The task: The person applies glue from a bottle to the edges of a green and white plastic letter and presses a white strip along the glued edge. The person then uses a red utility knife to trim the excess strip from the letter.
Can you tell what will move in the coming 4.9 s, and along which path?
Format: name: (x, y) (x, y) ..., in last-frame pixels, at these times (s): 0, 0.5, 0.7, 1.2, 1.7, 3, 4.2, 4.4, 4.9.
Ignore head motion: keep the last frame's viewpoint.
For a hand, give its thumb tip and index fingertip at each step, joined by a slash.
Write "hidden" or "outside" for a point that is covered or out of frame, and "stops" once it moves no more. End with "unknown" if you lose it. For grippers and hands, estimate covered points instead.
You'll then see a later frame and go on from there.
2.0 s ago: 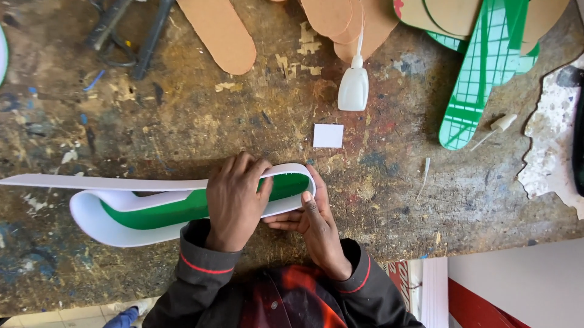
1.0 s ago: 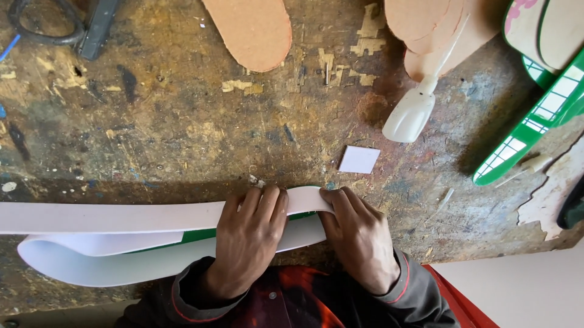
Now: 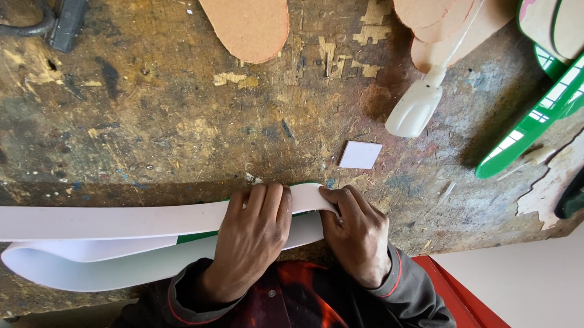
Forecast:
white glue bottle with long nozzle: (414, 108) (414, 108) (414, 108) (414, 108) (414, 108) (336, 258) (320, 237) (330, 238) (329, 245)
left hand: (276, 197)/(277, 198) (272, 196)/(275, 199) (274, 195)/(275, 199) (274, 197)/(275, 184) (268, 200)/(271, 200) (258, 204)/(268, 204) (262, 209)/(272, 202) (263, 209)/(272, 203) (263, 202)/(271, 203)
right hand: (338, 209)/(325, 195) (336, 208)/(324, 193) (335, 207)/(324, 192) (334, 210)/(326, 197) (315, 215)/(316, 183) (325, 275)/(338, 270) (312, 254)/(328, 247) (320, 252)/(336, 247) (316, 264)/(334, 253)

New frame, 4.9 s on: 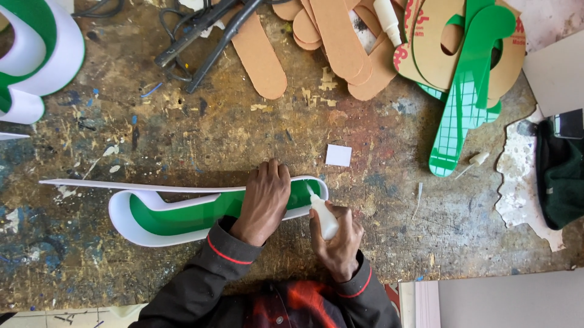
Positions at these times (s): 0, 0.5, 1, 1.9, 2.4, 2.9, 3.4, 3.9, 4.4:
green plastic letter with white edge strip: (221, 208) (221, 206) (220, 207) (218, 205) (218, 208) (218, 203) (217, 200) (215, 200) (214, 196)
white glue bottle with long nozzle: (326, 219) (317, 213) (313, 216) (395, 169) (384, 155) stops
left hand: (275, 180)/(280, 180) (272, 182)/(280, 178) (271, 187)/(279, 175) (270, 192)/(277, 172) (272, 192)/(278, 178) (273, 184)/(280, 180) (278, 174)/(280, 180) (261, 185)/(262, 181) (254, 180)/(257, 182)
right hand: (312, 213)/(326, 208) (307, 212)/(318, 205) (304, 212)/(317, 204) (384, 175)/(403, 170) (364, 186)/(370, 182) (308, 180)/(304, 181) (297, 168)/(299, 174) (298, 169)/(297, 170) (296, 167)/(292, 167)

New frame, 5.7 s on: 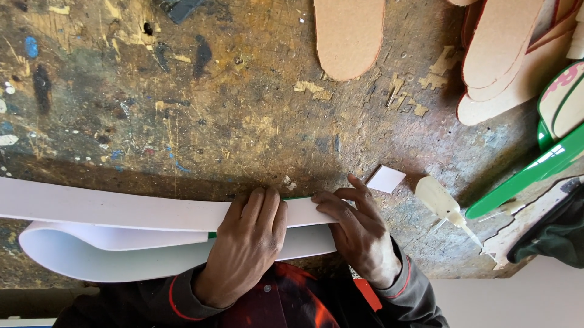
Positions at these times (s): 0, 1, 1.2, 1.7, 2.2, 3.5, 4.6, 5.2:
left hand: (276, 206)/(273, 212) (274, 206)/(273, 203) (275, 203)/(273, 205) (277, 207)/(281, 196) (278, 203)/(278, 206) (286, 209)/(284, 201) (277, 214)/(278, 212) (280, 207)/(276, 213)
right hand: (332, 209)/(323, 208) (342, 218)/(335, 196) (340, 214)/(331, 196) (343, 210)/(328, 203) (336, 210)/(327, 207) (333, 215)/(325, 207) (310, 277)/(349, 206) (332, 247)/(336, 212)

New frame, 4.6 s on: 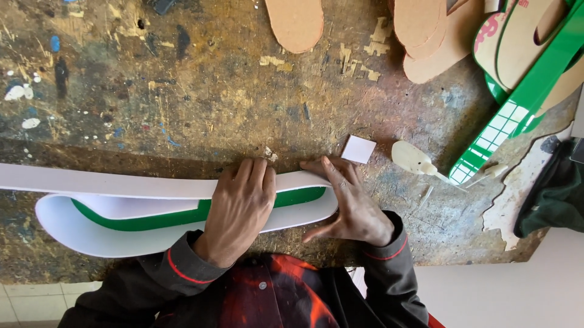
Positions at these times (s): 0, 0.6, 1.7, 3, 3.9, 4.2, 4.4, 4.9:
white glue bottle with long nozzle: (412, 159) (412, 159) (412, 159) (417, 167) (334, 236) stops
left hand: (264, 183)/(264, 180) (263, 169)/(261, 176) (260, 163)/(259, 180) (264, 183)/(262, 179) stops
right hand: (301, 240)/(321, 156) (316, 204)/(317, 175) (317, 199)/(317, 183) (409, 172)/(425, 161) (323, 227)/(340, 225) stops

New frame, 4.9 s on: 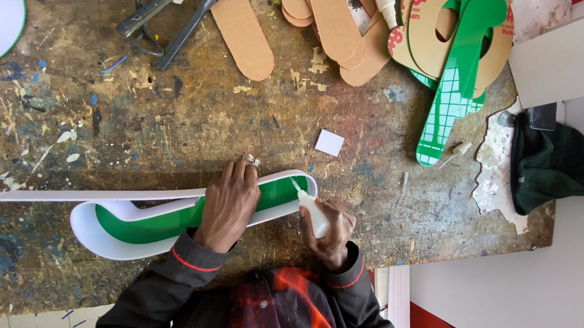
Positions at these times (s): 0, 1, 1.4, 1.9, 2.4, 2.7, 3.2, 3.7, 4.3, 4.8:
white glue bottle with long nozzle: (314, 215) (285, 221) (290, 220) (375, 208) (373, 161) stops
left hand: (250, 183)/(247, 183) (241, 189)/(248, 178) (240, 192)/(248, 177) (238, 192)/(247, 177) (238, 195)/(247, 176) (237, 191)/(248, 172) (237, 195)/(248, 177) (230, 194)/(240, 181) (219, 201)/(208, 200) (196, 208)/(200, 206)
right hand: (302, 210)/(315, 202) (276, 218)/(283, 208) (279, 217)/(289, 208) (362, 200)/(384, 194) (358, 167)/(392, 149) (356, 198)/(393, 189) (280, 193)/(281, 181) (276, 183)/(266, 182) (265, 184)/(262, 181) (263, 182)/(258, 179)

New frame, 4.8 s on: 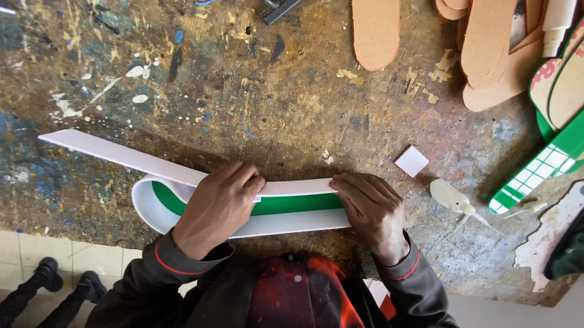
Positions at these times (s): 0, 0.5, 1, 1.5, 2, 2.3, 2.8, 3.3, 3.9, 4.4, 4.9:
green plastic letter with white edge strip: (254, 205) (250, 203) (261, 188) (274, 176) (270, 176) (271, 176) (273, 181) (282, 186) (289, 189) stops
white glue bottle with long nozzle: (451, 197) (451, 197) (451, 197) (451, 197) (451, 197) (451, 197) (451, 197) (451, 197) (461, 205) (374, 252) (343, 227)
left hand: (252, 187)/(256, 187) (248, 182)/(253, 184) (263, 165)/(265, 176) (284, 161)/(288, 155) (282, 155)/(287, 154) (282, 156)/(287, 156) (284, 160)/(281, 166) (280, 170)/(282, 168) (287, 176)/(287, 171) (289, 181)/(287, 174) (292, 181)/(287, 177)
right hand: (334, 188)/(331, 184) (332, 184)/(328, 181) (350, 172)/(347, 169) (352, 156)/(349, 155) (356, 157)/(346, 153) (355, 155)/(346, 153) (350, 162)/(348, 157) (482, 257)/(471, 257) (457, 207)/(474, 205) (362, 249)/(383, 241) (331, 224)/(346, 217)

